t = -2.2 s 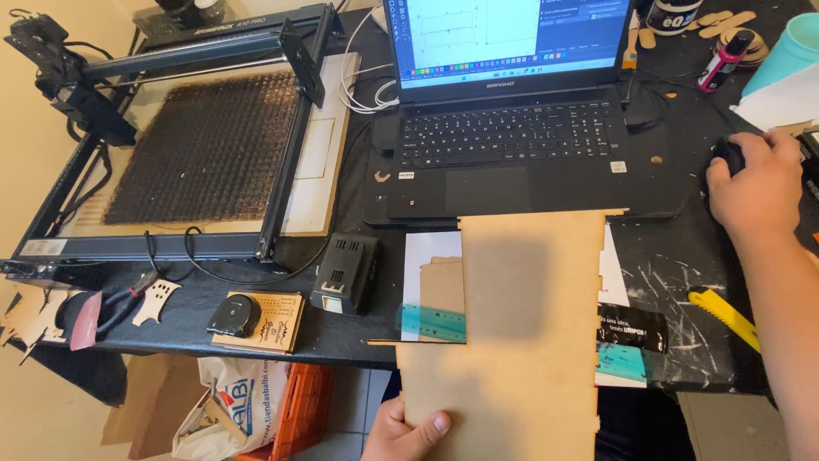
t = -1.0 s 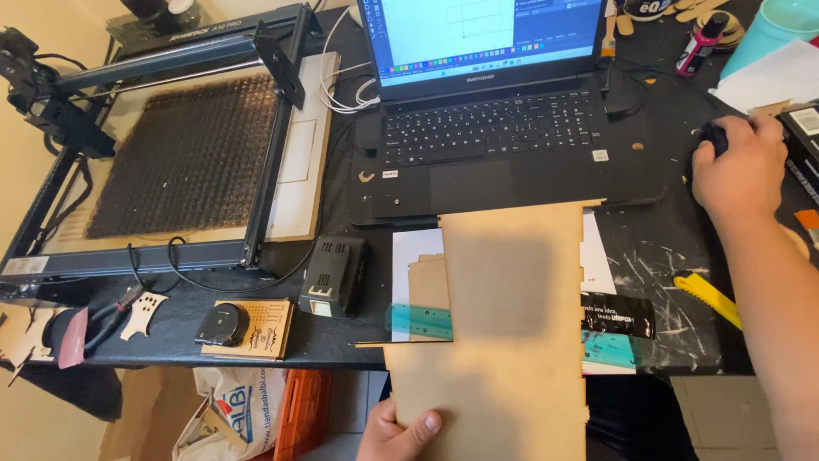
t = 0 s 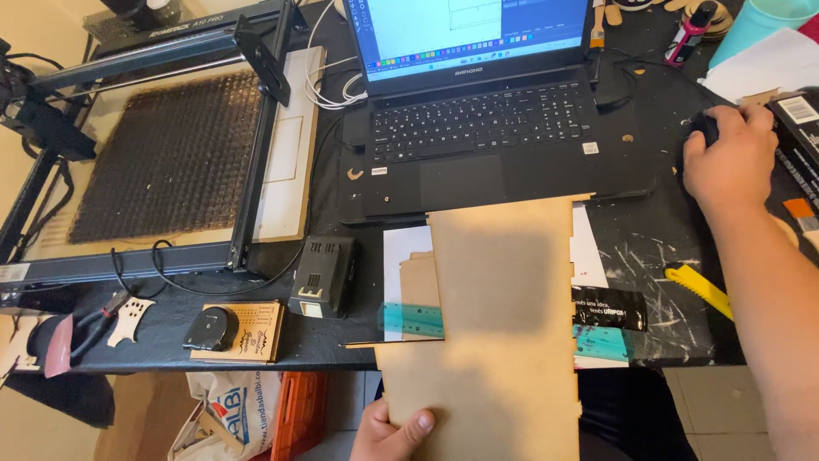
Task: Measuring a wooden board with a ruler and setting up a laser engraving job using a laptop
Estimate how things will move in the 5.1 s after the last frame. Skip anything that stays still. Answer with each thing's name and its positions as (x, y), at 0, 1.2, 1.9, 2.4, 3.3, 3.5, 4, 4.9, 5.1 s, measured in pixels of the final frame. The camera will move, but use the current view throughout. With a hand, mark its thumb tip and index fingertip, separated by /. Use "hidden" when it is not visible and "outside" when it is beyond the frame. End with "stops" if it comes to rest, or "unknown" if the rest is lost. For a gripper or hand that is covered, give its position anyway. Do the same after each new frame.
L-shaped laser-cut wooden board: (488, 346) (479, 329) (452, 290) (488, 338) (502, 343) (502, 340) (501, 339) (471, 306) (425, 264)
left hand: (430, 416)/(440, 392) (423, 406)/(426, 380) (396, 362)/(412, 354) (422, 401)/(437, 385) (433, 401)/(448, 382) (435, 400)/(453, 384) (433, 399)/(449, 382) (407, 371)/(416, 360) (370, 333)/(386, 319)
right hand: (700, 136)/(708, 115) (687, 136)/(712, 109) (696, 134)/(712, 110) (695, 133)/(702, 111) (691, 133)/(711, 111) (683, 133)/(701, 112) (683, 132)/(700, 112) (679, 137)/(698, 106) (677, 138)/(691, 110)

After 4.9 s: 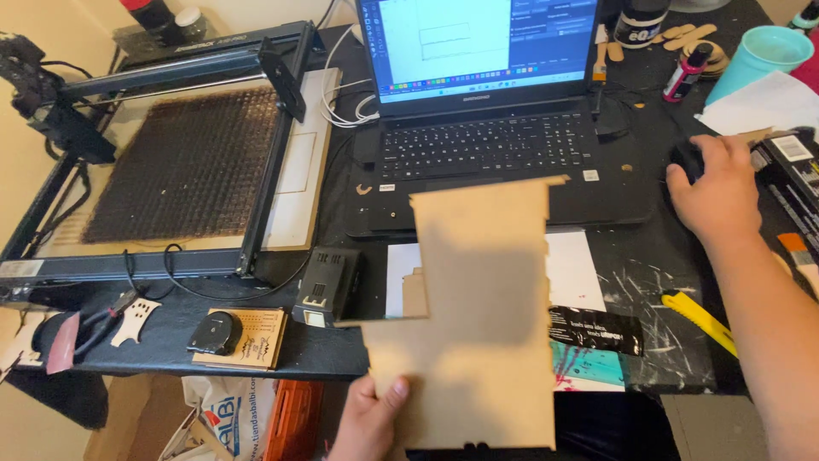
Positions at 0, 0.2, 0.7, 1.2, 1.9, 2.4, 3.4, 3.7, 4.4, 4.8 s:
L-shaped laser-cut wooden board: (470, 323) (427, 279) (436, 284) stops
left hand: (404, 384)/(414, 374) (370, 344)/(386, 332) (372, 335)/(391, 319) (373, 334)/(391, 323) stops

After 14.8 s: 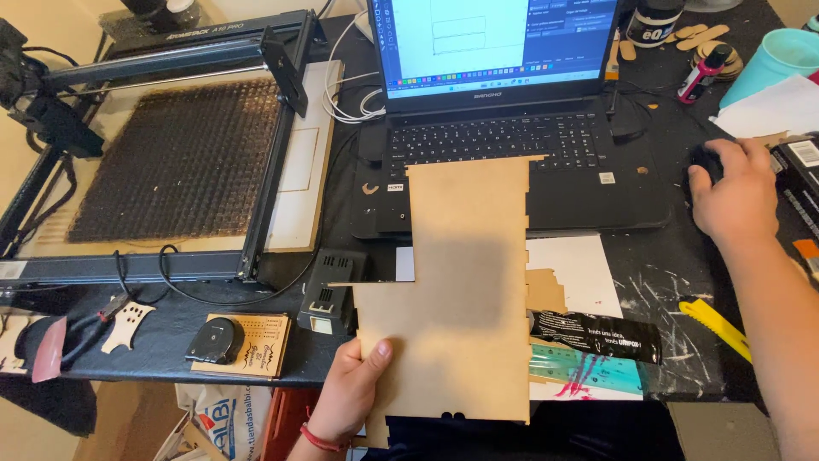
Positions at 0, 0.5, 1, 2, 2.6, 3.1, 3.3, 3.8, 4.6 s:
right hand: (696, 170)/(707, 146) (692, 174)/(728, 139) (697, 177)/(717, 146) stops

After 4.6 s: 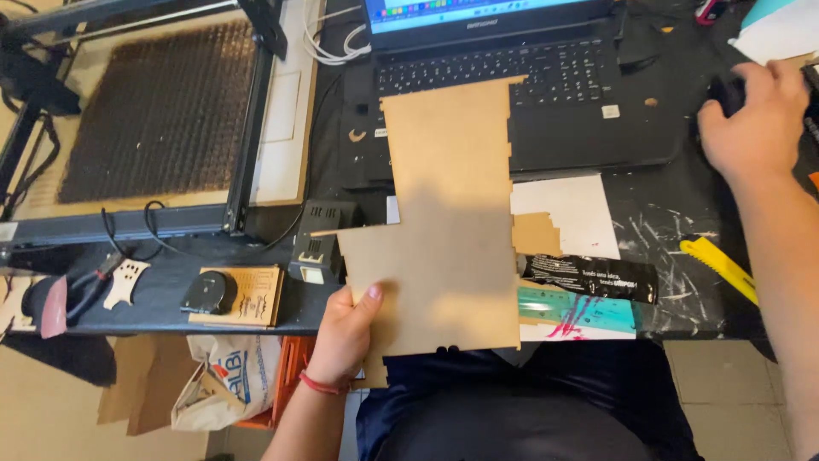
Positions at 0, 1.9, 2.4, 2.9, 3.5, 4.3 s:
L-shaped laser-cut wooden board: (440, 224) (414, 208) (408, 231) (394, 272) (502, 374) (502, 381)
black computer mouse: (727, 97) (741, 130) stops
translucent green ruler: (544, 306) (544, 306) (532, 316) (680, 303) (633, 365) (617, 384)
left hand: (378, 289)/(392, 277) (356, 274)/(364, 273) (353, 309)/(364, 292) (327, 364)/(342, 331) outside/(429, 422) (413, 453)/(432, 423)
right hand: (714, 104)/(736, 72) outside (578, 353)/(574, 322) (752, 350)/(752, 332) (763, 425)/(756, 373) (713, 438)/(703, 388)

